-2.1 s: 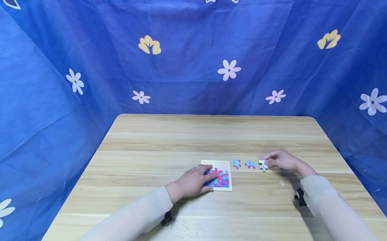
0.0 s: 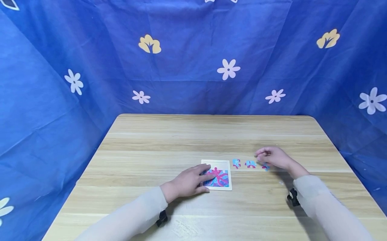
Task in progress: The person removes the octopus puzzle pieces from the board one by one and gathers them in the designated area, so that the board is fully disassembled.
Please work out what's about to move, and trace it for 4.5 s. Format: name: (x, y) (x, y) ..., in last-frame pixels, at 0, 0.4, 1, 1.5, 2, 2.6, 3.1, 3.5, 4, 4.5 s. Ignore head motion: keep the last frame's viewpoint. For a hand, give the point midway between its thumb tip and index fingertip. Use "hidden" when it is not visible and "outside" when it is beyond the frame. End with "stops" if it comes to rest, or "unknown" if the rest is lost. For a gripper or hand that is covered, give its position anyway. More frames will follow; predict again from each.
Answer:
left hand: (202, 184) (196, 185) (190, 185) (189, 187) unknown
right hand: (247, 157) (235, 155) (214, 159) (203, 163) (197, 167) stops

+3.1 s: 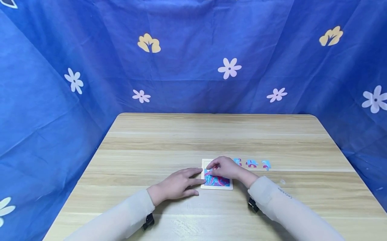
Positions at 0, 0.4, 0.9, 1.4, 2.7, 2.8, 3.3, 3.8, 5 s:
blue edge puzzle piece with pink stripe: (209, 172) (209, 172) (209, 172) (209, 171) (224, 169) (226, 170) (233, 173) (239, 177) (240, 177)
right hand: (198, 172) (198, 172) (198, 171) (199, 170) (215, 168) (217, 168) (225, 171) (230, 175) (232, 175)

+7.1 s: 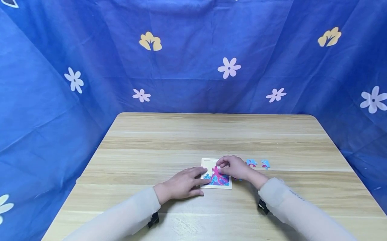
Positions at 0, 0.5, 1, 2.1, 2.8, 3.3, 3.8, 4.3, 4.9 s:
mostly pink puzzle piece: (216, 171) (216, 171) (215, 169) (217, 167) (229, 167) (236, 169) (244, 172) (249, 174) (250, 175)
right hand: (207, 169) (207, 170) (206, 167) (208, 163) (220, 163) (228, 164) (235, 167) (240, 170) (242, 171)

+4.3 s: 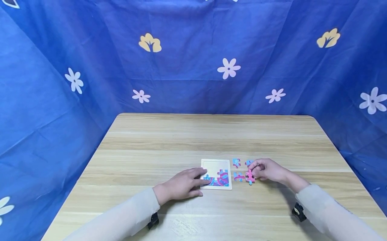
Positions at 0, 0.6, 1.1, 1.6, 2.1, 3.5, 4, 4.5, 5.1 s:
right hand: (241, 173) (243, 174) (244, 174) (244, 171) (237, 171) (214, 168) (213, 171) stops

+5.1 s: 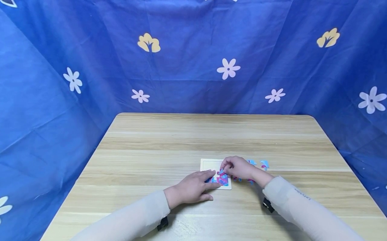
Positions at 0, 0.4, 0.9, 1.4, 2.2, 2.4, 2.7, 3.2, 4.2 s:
blue and magenta edge puzzle piece: (223, 173) (222, 172) (223, 173) (222, 172) (231, 165) (236, 165) (245, 165) (255, 169) (265, 177)
right hand: (213, 171) (213, 171) (213, 170) (213, 169) (222, 162) (227, 162) (236, 162) (246, 165) (255, 175)

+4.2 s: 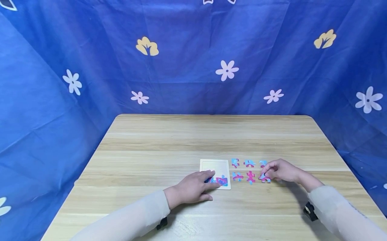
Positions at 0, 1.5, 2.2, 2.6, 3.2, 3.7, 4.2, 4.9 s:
right hand: (255, 176) (258, 175) (250, 169) (241, 167) (222, 169) (208, 172) (201, 176) (197, 179)

